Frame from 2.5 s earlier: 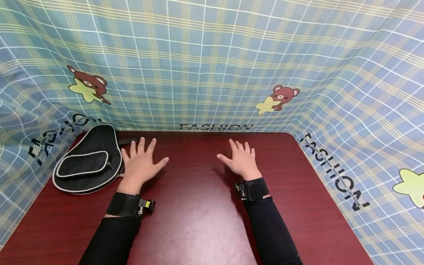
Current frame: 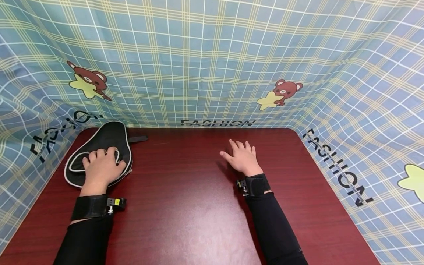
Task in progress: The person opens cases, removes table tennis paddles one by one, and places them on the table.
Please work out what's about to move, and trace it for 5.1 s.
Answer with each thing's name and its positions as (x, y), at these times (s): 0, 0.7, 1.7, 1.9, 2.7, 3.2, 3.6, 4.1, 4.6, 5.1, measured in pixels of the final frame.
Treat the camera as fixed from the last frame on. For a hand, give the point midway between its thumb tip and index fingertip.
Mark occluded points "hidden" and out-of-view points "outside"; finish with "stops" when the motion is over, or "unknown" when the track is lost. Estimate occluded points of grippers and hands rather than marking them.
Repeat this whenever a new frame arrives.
black paddle case with white piping: (101, 155) (110, 154) (130, 154) (133, 154) (148, 156) (158, 156) (163, 157) (169, 158) (173, 158) (180, 159)
left hand: (117, 155) (126, 156) (145, 158) (148, 158) (162, 160) (172, 163) (178, 164) (185, 165) (188, 166) (196, 167)

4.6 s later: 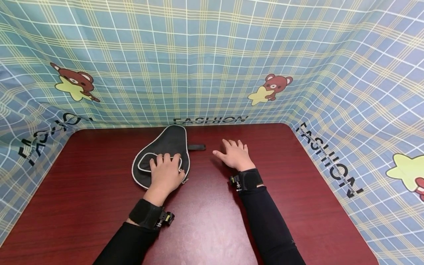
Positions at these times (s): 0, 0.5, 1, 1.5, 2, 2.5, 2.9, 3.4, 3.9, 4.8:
black paddle case with white piping: (164, 157) (172, 157) (177, 158) (176, 158) (176, 160) (177, 159) (177, 159) (179, 159) (181, 160) (186, 161)
left hand: (181, 164) (189, 165) (194, 165) (193, 164) (185, 167) (174, 165) (175, 165) (177, 167) (179, 168) (185, 171)

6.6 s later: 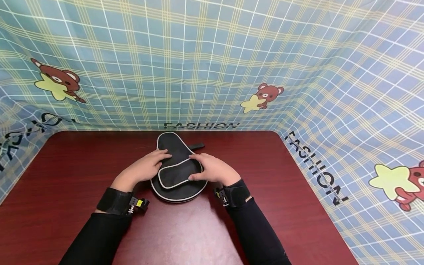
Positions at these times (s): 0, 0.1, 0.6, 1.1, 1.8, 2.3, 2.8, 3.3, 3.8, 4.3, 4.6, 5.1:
black paddle case with white piping: (177, 168) (177, 167) (178, 167) (180, 168) (181, 170) (181, 171) (181, 171) (181, 172) stops
left hand: (167, 160) (166, 161) (167, 163) (170, 166) (171, 171) (172, 174) (173, 176) (174, 178) (174, 181) (175, 182) stops
right hand: (189, 167) (189, 168) (191, 168) (196, 165) (200, 161) stops

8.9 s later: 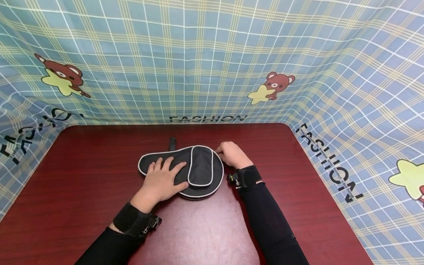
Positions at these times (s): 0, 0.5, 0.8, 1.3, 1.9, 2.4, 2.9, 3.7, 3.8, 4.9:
left hand: (186, 173) (186, 172) (187, 173) (189, 172) (178, 172) (176, 171) (176, 170) stops

